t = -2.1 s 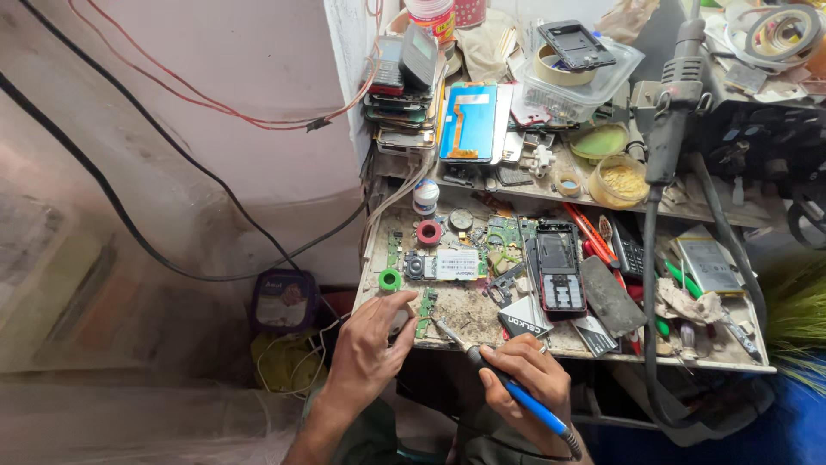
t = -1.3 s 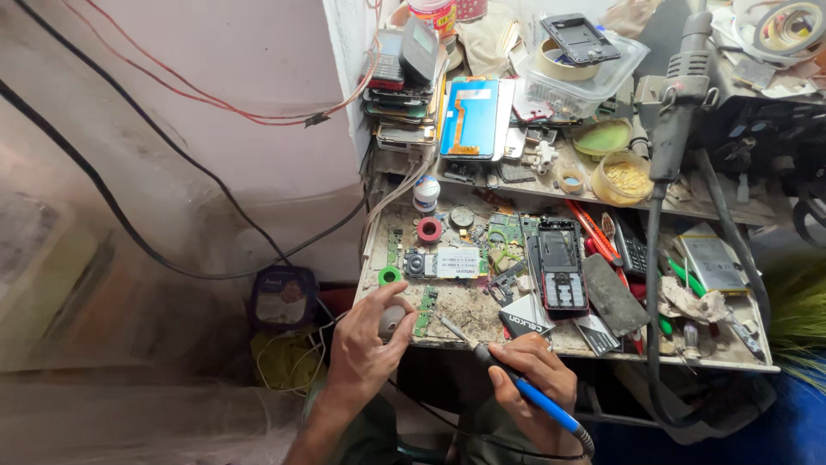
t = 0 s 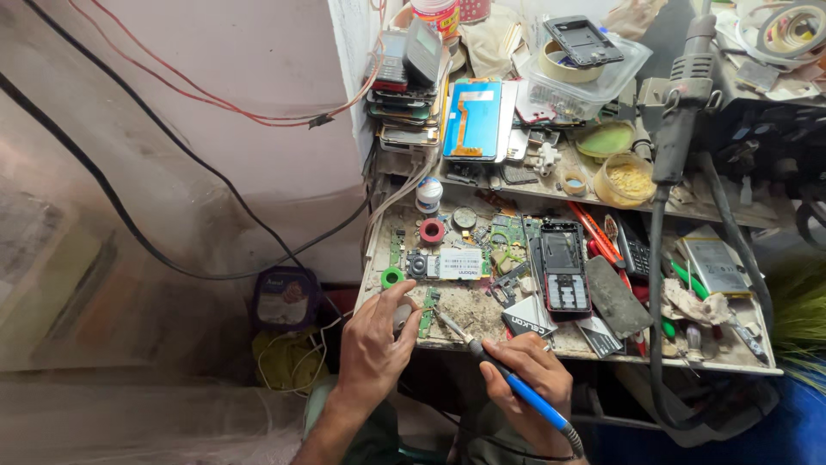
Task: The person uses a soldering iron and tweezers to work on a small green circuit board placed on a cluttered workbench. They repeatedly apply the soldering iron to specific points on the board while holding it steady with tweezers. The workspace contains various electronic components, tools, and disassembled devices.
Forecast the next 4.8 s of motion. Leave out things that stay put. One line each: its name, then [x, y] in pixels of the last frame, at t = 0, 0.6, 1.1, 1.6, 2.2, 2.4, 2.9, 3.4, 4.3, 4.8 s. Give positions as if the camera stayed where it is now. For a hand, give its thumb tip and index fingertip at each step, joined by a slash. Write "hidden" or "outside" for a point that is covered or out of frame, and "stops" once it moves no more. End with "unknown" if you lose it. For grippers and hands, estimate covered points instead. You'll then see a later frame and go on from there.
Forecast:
left hand: [419, 314]/[409, 281] [419, 316]/[409, 281] [416, 321]/[405, 284] [415, 324]/[411, 309] [414, 322]/[412, 308] [415, 321]/[412, 307] [415, 319]/[410, 300] stops

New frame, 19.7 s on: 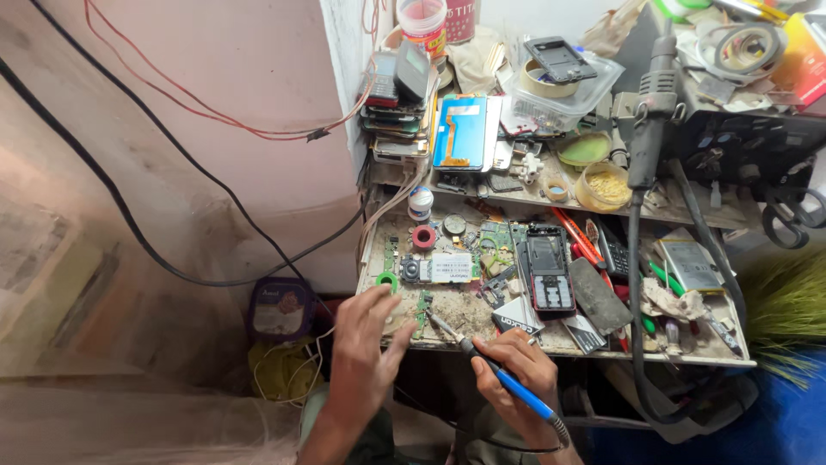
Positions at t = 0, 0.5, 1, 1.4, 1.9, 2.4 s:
blue-handled soldering iron: [501, 376] [499, 417] [499, 378] [502, 378] [502, 380] [519, 375]
left hand: [414, 325]/[398, 294] [401, 412]/[388, 380] [386, 420]/[375, 392] [368, 378]/[354, 348] [402, 332]/[372, 294] [402, 323]/[381, 302]
right hand: [477, 358]/[479, 340] [478, 399]/[479, 382] [478, 364]/[478, 345] [477, 361]/[479, 342] [476, 360]/[480, 345] [493, 358]/[498, 336]

